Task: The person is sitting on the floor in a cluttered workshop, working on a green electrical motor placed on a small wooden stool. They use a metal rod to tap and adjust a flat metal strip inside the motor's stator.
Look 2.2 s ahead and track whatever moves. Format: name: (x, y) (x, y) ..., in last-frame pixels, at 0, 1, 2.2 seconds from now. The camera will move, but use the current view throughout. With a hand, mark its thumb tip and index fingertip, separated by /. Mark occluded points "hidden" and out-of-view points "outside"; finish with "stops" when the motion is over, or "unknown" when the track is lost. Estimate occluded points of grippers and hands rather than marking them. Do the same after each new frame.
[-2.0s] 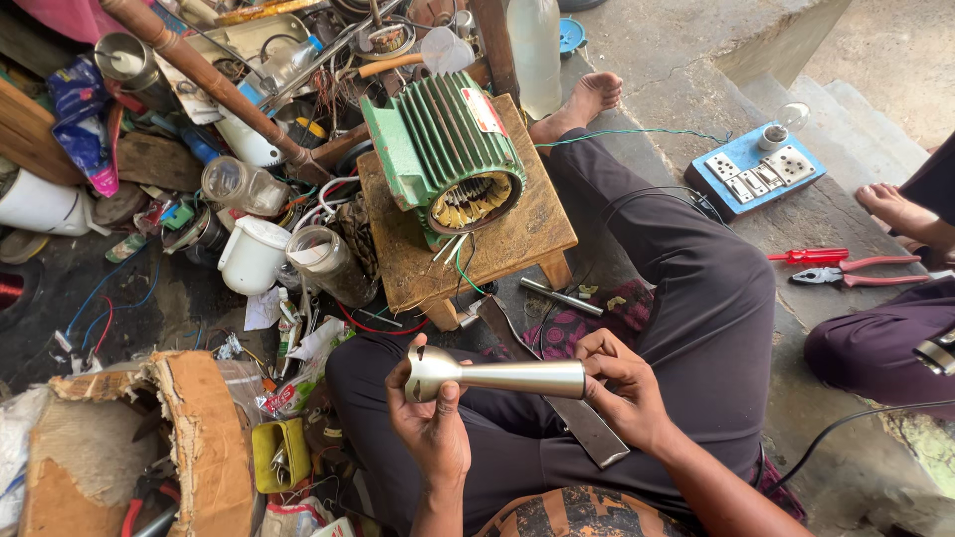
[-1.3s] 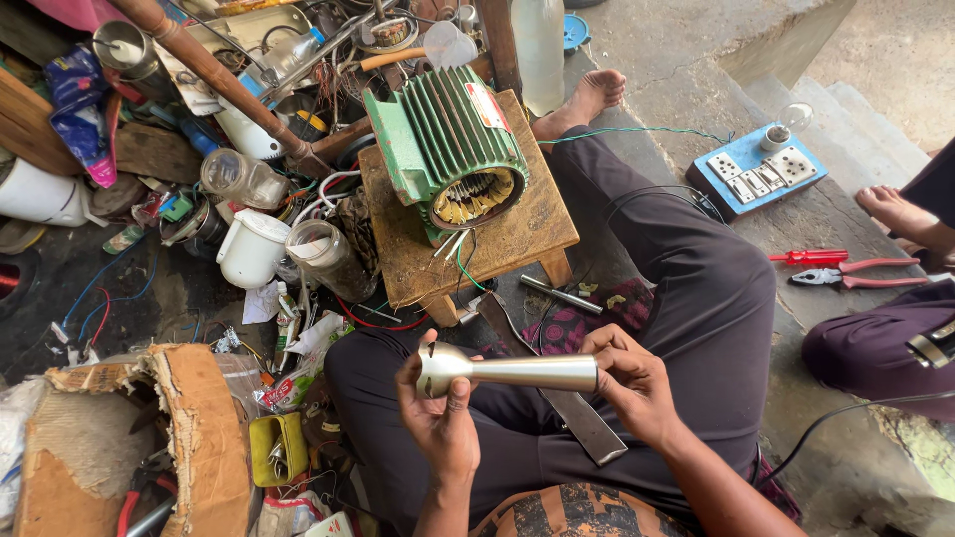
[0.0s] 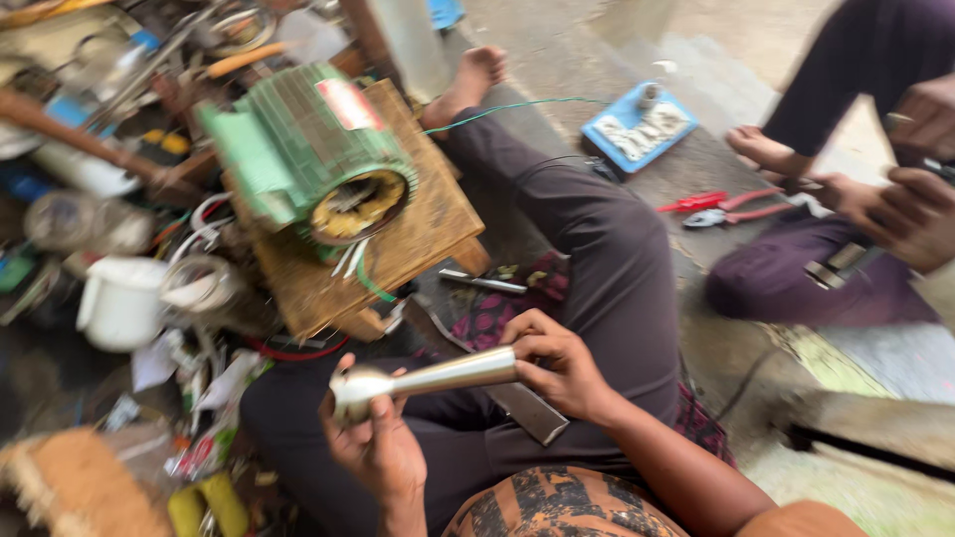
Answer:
steel hand blender shaft: (425, 379) hidden (718, 337)
left hand: (381, 399)/(342, 374) (435, 358)/(435, 347) (274, 332)/(268, 323)

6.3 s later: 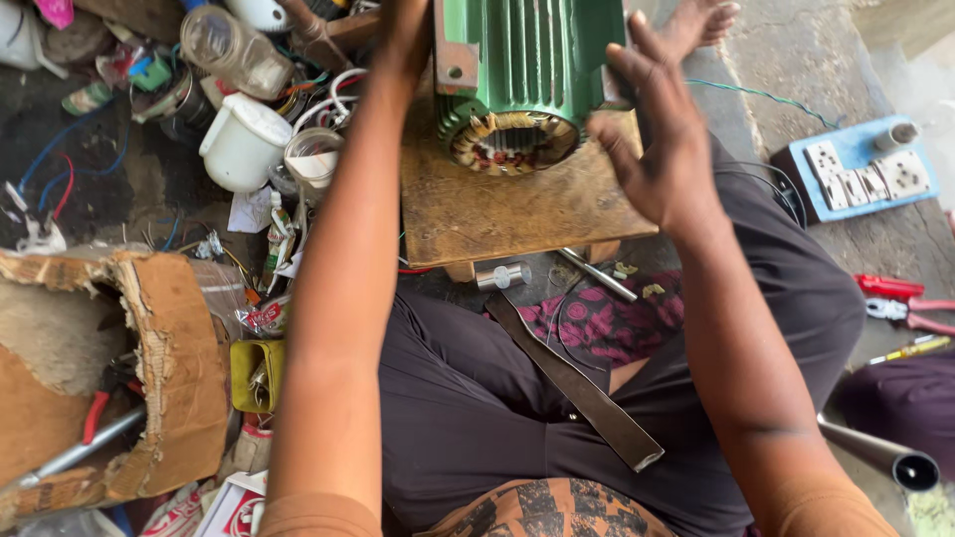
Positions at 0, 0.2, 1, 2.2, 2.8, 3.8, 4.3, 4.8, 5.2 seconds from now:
green electric motor: hidden (514, 67) (551, 76) (514, 100) (519, 84) (540, 69) stops
flat dark metal strip: (571, 382) (571, 382) (571, 382) (571, 382) (571, 382) (571, 382) (566, 372) (581, 393) (574, 320)
short shiny metal rod: (598, 274) (598, 274) (598, 274) (598, 274) (598, 274) (592, 257) (560, 332) (604, 352) (617, 273)
right hand: (585, 120)/(620, 49) (582, 84)/(616, 32) (639, 94)/(650, 47) (601, 157)/(608, 106) (605, 164)/(614, 111) (617, 281)/(617, 265) (577, 357)/(564, 318) (591, 403)/(586, 351) (584, 334)/(587, 273)

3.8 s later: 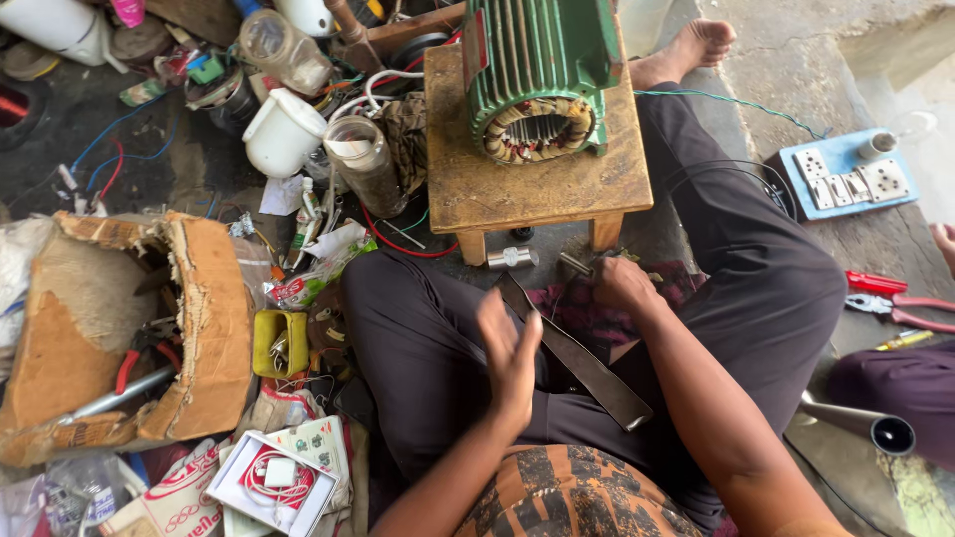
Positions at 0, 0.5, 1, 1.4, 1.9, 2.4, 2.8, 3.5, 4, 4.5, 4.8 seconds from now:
flat dark metal strip: (575, 355) (555, 364) (568, 363) (562, 293) (546, 233) (544, 238) (545, 238) stops
short shiny metal rod: (579, 265) (549, 330) (589, 335) (599, 259) (608, 159) (564, 179) (571, 181) (577, 180) (576, 180) (592, 178) (580, 181)
left hand: (533, 316)/(502, 293) (550, 351)/(552, 345) (564, 369)/(576, 347) (550, 296)/(569, 289) (530, 211)/(555, 198) (525, 203)/(554, 196) (525, 200)/(556, 193) (524, 189)/(554, 186) (526, 188)/(556, 182) (520, 184)/(547, 191) (523, 182)/(551, 188)
right hand: (603, 288)/(602, 274) (565, 352)/(553, 317) (577, 377)/(572, 332) (570, 310)/(573, 258) (601, 185)/(592, 165) (575, 202)/(568, 165) (572, 197)/(569, 170) (572, 190)/(574, 180) (576, 188)/(576, 174) (600, 195)/(599, 176) (595, 195)/(590, 173)

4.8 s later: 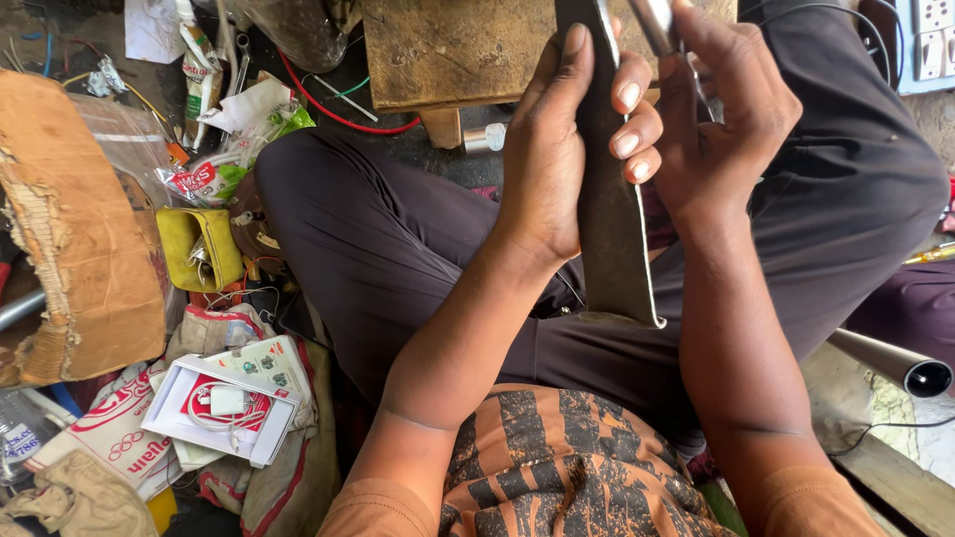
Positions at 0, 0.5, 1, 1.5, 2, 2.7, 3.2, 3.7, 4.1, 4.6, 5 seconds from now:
flat dark metal strip: (603, 134) (610, 132) (613, 132) (601, 123) (606, 119) (614, 120) (609, 119) (617, 120) (607, 116) (605, 122) (600, 125)
short shiny metal rod: (662, 30) (661, 23) (658, 22) (641, 23) (679, 21) (697, 20) (650, 25) (658, 23) (766, 12) (734, 19) (671, 24)
left hand: (566, 26)/(613, 42) (570, 22)/(617, 28) (570, 21)/(616, 51) (560, 18)/(610, 40) (561, 10)/(607, 45) (569, 11)/(611, 48) (568, 9)/(611, 47) (570, 5)/(611, 43) (564, 12)/(603, 44) stops
right hand: (673, 58)/(681, 14) (677, 37)/outside (665, 47)/(682, 5) (658, 46)/(664, 4) (689, 16)/(692, 8) (705, 21)/outside (672, 40)/(673, 3) (696, 39)/outside (773, 14)/outside (747, 18)/outside (686, 39)/outside

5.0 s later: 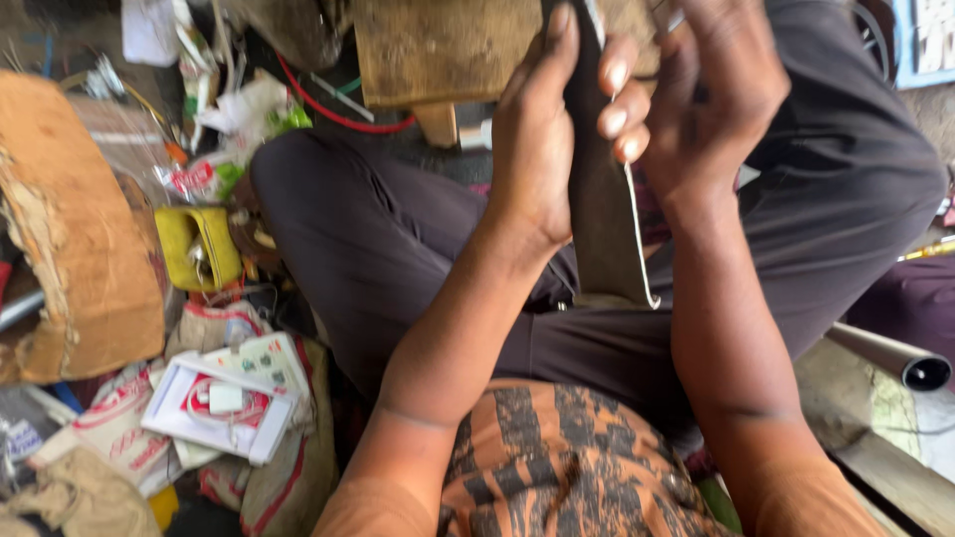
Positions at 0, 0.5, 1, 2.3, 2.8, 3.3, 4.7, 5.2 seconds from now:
flat dark metal strip: (594, 119) (598, 115) (602, 115) (609, 111) (615, 111) (601, 114) (586, 126) (582, 111)
short shiny metal rod: (666, 15) (692, 12) (670, 10) (698, 11) (699, 4) (701, 4) outside outside
left hand: (554, 8)/(595, 38) (553, 4)/(598, 41) (557, 15)/(597, 43) (566, 2)/(607, 31) outside/(608, 24) (558, 1)/(597, 26) (552, 23)/(588, 54) (541, 3)/(579, 24)
right hand: (682, 31)/outside (704, 10)/outside (689, 8)/outside (701, 19)/outside (710, 17)/outside (710, 7)/outside (673, 38)/outside (743, 4)/outside

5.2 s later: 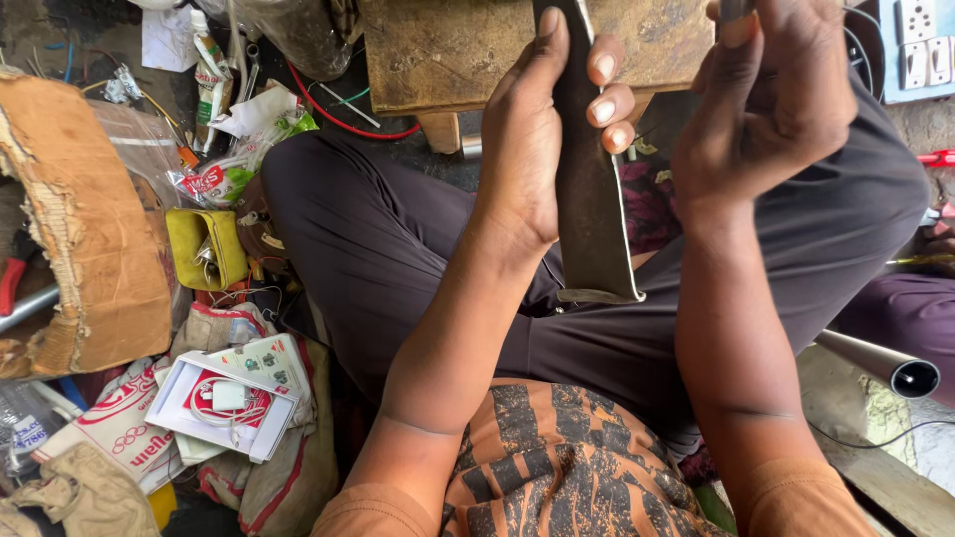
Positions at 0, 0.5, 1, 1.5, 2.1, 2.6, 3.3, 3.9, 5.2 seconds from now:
flat dark metal strip: (583, 119) (582, 111) (589, 129) (586, 114) (586, 128) (598, 121) (606, 114) (603, 122) (607, 125)
short shiny metal rod: (734, 12) (818, 1) outside (719, 0) outside outside outside outside outside
left hand: (546, 18)/(582, 38) (541, 19)/(578, 40) (547, 36)/(584, 64) (548, 13)/(583, 39) (551, 33)/(588, 53) (558, 19)/(604, 33) (560, 23)/(599, 43) (567, 26)/(605, 43) (570, 53)/(603, 71)
right hand: (733, 22)/outside (821, 13)/outside (804, 1)/outside (717, 16)/outside (686, 18)/outside (740, 5)/outside outside (788, 3)/outside outside

